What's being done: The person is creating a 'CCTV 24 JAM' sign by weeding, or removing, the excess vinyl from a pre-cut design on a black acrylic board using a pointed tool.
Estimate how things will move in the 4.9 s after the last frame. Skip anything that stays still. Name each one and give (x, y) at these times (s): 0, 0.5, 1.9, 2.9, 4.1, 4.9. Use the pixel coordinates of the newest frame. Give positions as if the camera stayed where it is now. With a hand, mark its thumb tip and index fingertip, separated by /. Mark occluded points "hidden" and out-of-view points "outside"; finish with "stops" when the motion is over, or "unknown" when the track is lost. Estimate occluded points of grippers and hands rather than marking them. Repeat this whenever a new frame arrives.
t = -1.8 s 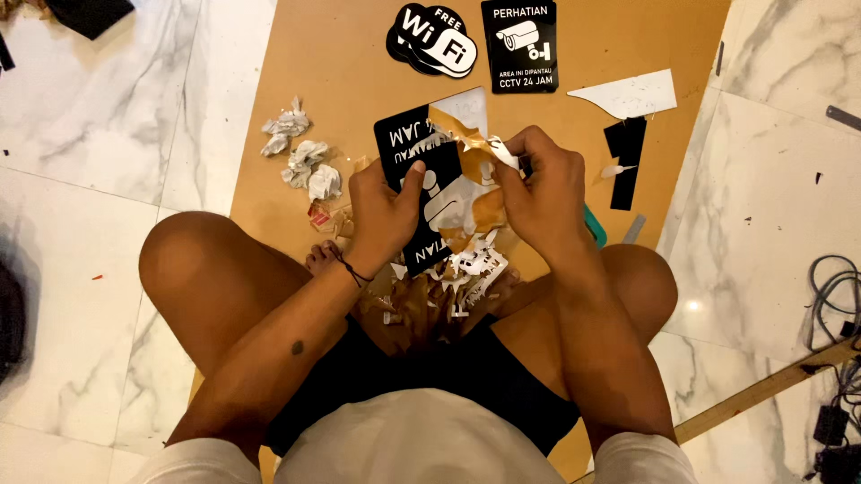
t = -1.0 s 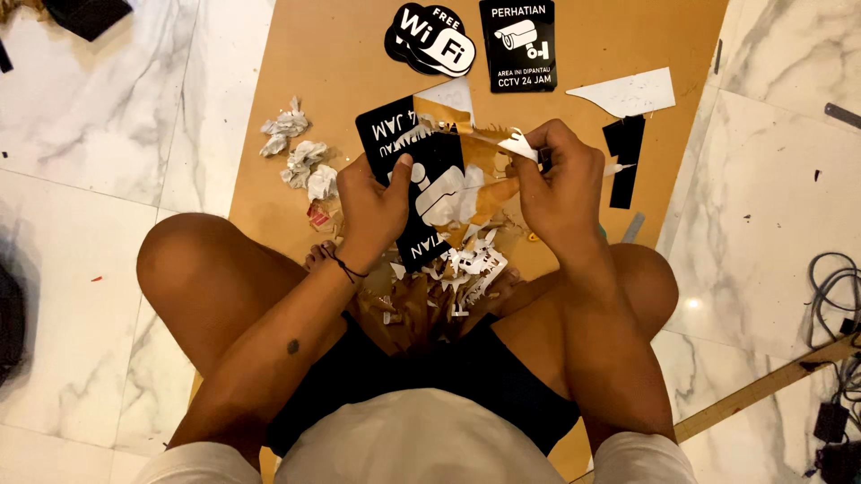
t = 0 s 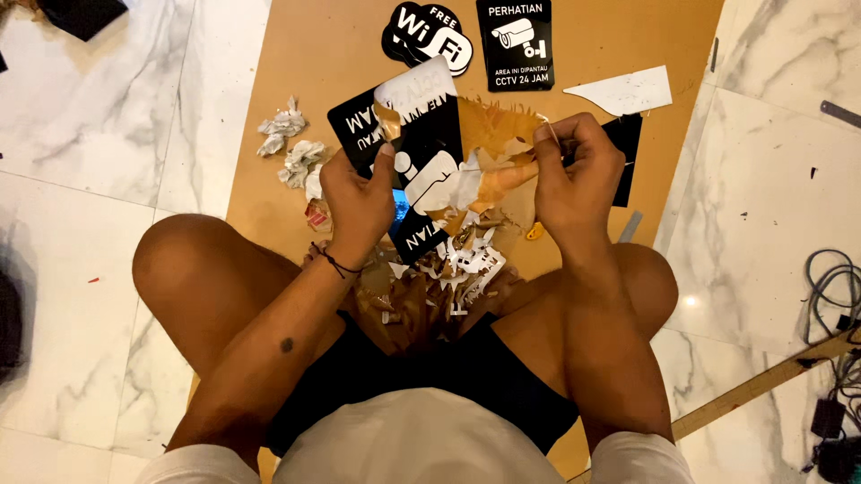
large black CCTV sign: (408, 161) (393, 144) (291, 122) (372, 140) (374, 133) (477, 195)
black pointed weeding tool: (568, 152) (591, 159) hidden hidden hidden hidden
wide brown tape sheet with white vinyl: (500, 141) (519, 139) (594, 205) hidden hidden hidden
narrow brown tape strip with white vinyl: hidden hidden hidden (446, 187) (445, 174) (544, 175)
white vinyl strip with letter cutouts: (414, 85) (381, 69) (253, 54) (369, 67) (368, 79) (412, 253)
left hand: (378, 149)/(382, 169) (357, 140)/(361, 157) (259, 123)/(256, 164) (338, 141)/(335, 165) (336, 183)/(330, 181) (396, 219)/(410, 177)
right hand: (545, 128)/(542, 141) (573, 125)/(568, 139) (617, 182)/(622, 192) (475, 159)/(466, 166) (475, 176)/(470, 186) (567, 102)/(557, 109)

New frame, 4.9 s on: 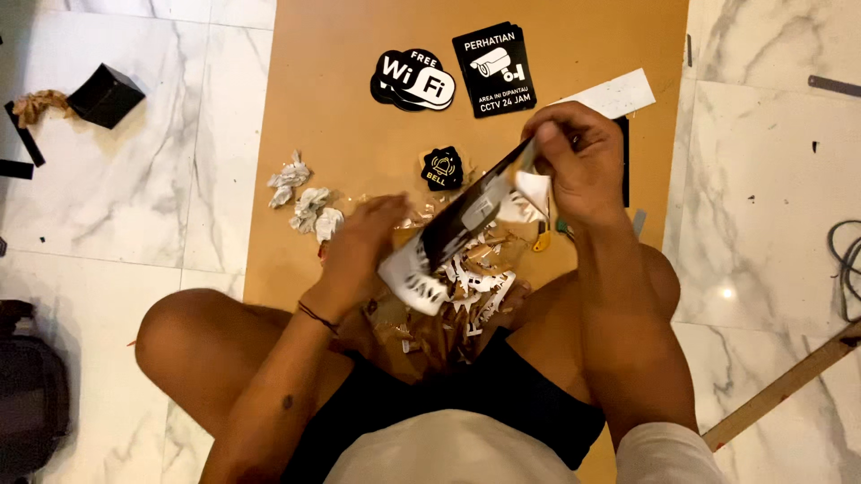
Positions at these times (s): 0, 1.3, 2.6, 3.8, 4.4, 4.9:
large black CCTV sign: (468, 218) (437, 218) (444, 213) (401, 193) (415, 197) (434, 214)
narrow brown tape strip with white vinyl: (527, 191) (434, 168) (438, 177) (493, 180) (478, 203) (473, 188)
white vinyl strip with letter cutouts: (414, 280) (433, 280) (441, 280) (412, 259) (422, 259) (428, 279)
left hand: (399, 249)/(407, 209) (408, 218)/(420, 218) (404, 216)/(417, 216) (358, 200)/(367, 205) (376, 199)/(384, 207) (391, 217)/(402, 223)
right hand: (536, 123)/(530, 129) (434, 182)/(439, 200) (439, 189)/(457, 205) (562, 172)/(572, 200) (484, 220)/(486, 188) (465, 191)/(467, 180)

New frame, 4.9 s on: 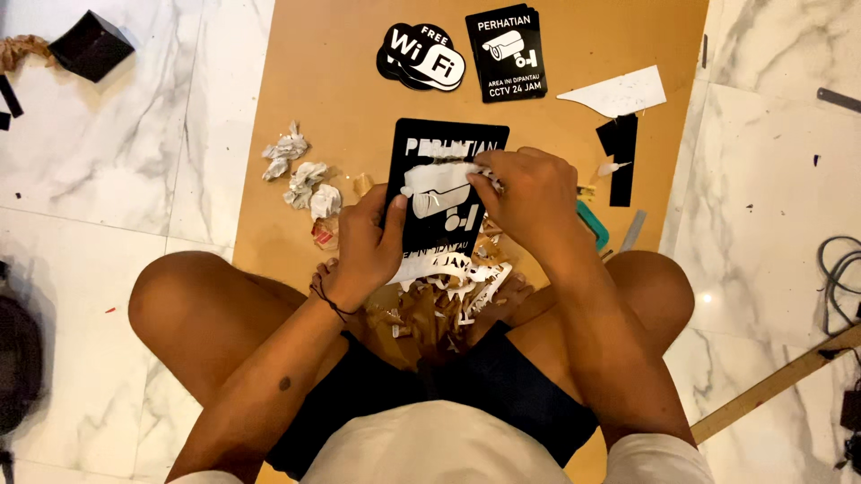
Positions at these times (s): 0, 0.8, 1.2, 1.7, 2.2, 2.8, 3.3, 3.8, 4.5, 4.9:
large black CCTV sign: (441, 199) (454, 211) (441, 198) (398, 172) (435, 209) (435, 213) (444, 205) (450, 202) (449, 203) (443, 208)
narrow brown tape strip with white vinyl: (484, 175) (515, 206) (624, 166) hidden hidden hidden hidden hidden hidden hidden
white vinyl strip with letter cutouts: (430, 266) (439, 268) (426, 264) (400, 245) (420, 281) (423, 282) (437, 273) (440, 271) (438, 273) (432, 280)
left hand: (396, 199)/(408, 206) (423, 210)/(430, 206) (394, 195)/(402, 199) (339, 173)/(356, 182) (386, 200)/(397, 212) (391, 206)/(401, 212) (397, 203)/(411, 210) (399, 199)/(412, 207) (402, 198)/(414, 204) (407, 202)/(414, 206)
right hand: (476, 177)/(479, 166) (517, 172)/(509, 179) (651, 130)/(644, 134) (490, 232)/(485, 200) (467, 159)/(461, 162) (469, 171)/(466, 179) (468, 152)/(464, 153) (469, 157)/(472, 168) (465, 151)/(466, 160) (475, 146)/(474, 162)

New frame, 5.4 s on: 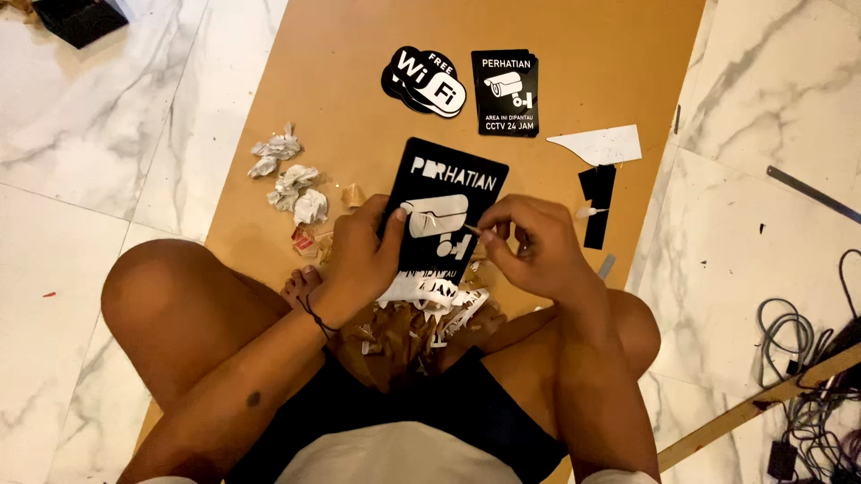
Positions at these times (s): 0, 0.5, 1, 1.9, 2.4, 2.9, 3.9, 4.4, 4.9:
large black CCTV sign: (439, 221) (451, 229) (450, 235) (449, 236) (445, 212) (468, 194) (487, 146) (435, 105) (451, 138)
white vinyl strip with letter cutouts: (420, 289) (437, 296) (433, 300) (430, 301) (429, 282) (454, 271) (445, 236) (432, 214) (451, 246)
left hand: (395, 211)/(404, 218) (421, 221)/(428, 224) (420, 224)/(426, 225) (420, 225)/(423, 226) (398, 204)/(409, 207) (415, 183)/(430, 188) (415, 160)/(431, 158) (349, 100)/(372, 99) (363, 131)/(382, 129)
right hand: (483, 230)/(481, 231) (471, 196)/(464, 194) (472, 178)/(470, 186) (471, 181)/(469, 190) (489, 193)/(484, 190) (526, 164)/(522, 167) (463, 177)/(464, 186) (553, 157)/(562, 143) (654, 262)/(691, 193)

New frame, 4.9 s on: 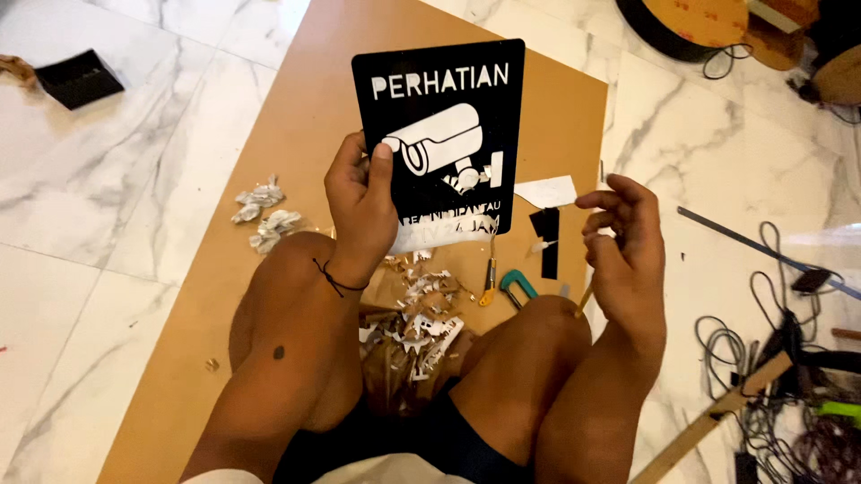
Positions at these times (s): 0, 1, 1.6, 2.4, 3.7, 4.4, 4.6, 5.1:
large black CCTV sign: (441, 148) (422, 147) (433, 139) (432, 144) (431, 149) (431, 154) (440, 161) (398, 138)
black pointed weeding tool: hidden (432, 191) (438, 186) (439, 187) (475, 197) (487, 216) (484, 215) (542, 225)
white vinyl strip with letter cutouts: (444, 231) (420, 244) (429, 230) (429, 234) (443, 234) (439, 240) (445, 243) (430, 225)
left hand: (377, 143)/(390, 143) (390, 171)/(327, 130) (409, 161)/(324, 112) (406, 169)/(329, 116) (394, 171)/(322, 120) (391, 171)/(327, 113) (399, 166)/(338, 108) (363, 154)/(294, 107)
right hand: (594, 237)/(610, 184) (442, 202)/(431, 178) (446, 195)/(435, 174) (445, 197)/(434, 177) (472, 192)/(493, 166) (470, 209)/(475, 207) (475, 203)/(473, 202) (518, 212)/(523, 201)

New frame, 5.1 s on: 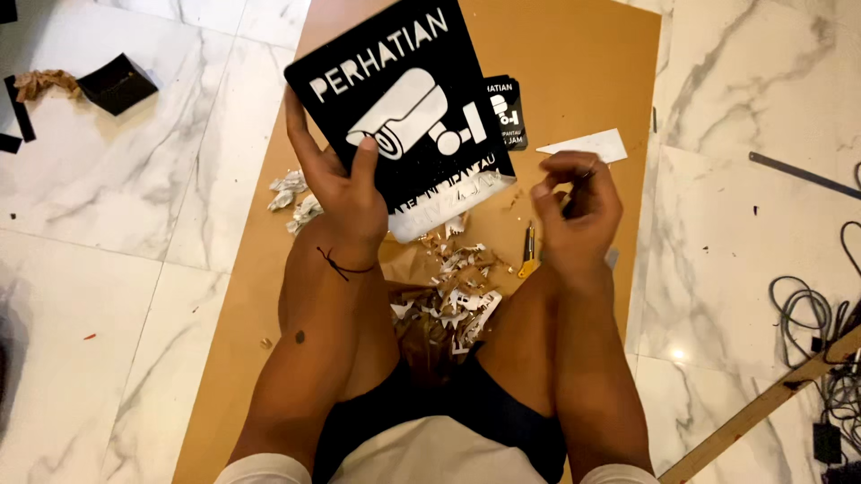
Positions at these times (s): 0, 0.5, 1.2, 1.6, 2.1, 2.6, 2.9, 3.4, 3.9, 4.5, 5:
large black CCTV sign: (401, 114) (438, 107) (426, 118) (428, 124) (452, 127) (434, 115) (418, 113) (463, 139) (475, 150) (455, 134) (424, 127)
black pointed weeding tool: (570, 195) (579, 180) (534, 194) (551, 177) (553, 169) (570, 168) (549, 194) (549, 178) (543, 171) (535, 176) (522, 193)
white vinyl strip with letter cutouts: (444, 206) (470, 200) (458, 181) (460, 181) (476, 191) (463, 177) (453, 180) (480, 183) (492, 186) (484, 180) (474, 185)
left hand: (364, 136)/(288, 94) (425, 158)/(415, 125) (420, 148)/(408, 149) (423, 153)/(416, 146) (446, 164)/(430, 175) (432, 148)/(415, 168) (423, 145)/(411, 145) (459, 184)/(455, 182) (473, 195)/(468, 175) (459, 180)/(449, 164) (443, 170)/(441, 181)
right hand: (543, 182)/(547, 170) (543, 175)/(546, 161) (521, 179)/(511, 178) (526, 175)/(524, 178) (534, 162)/(531, 168) (545, 165)/(537, 169) (506, 183)/(516, 166) (503, 161)/(505, 168) (513, 164)/(511, 174) (509, 166)/(507, 178) (505, 179)/(500, 183)

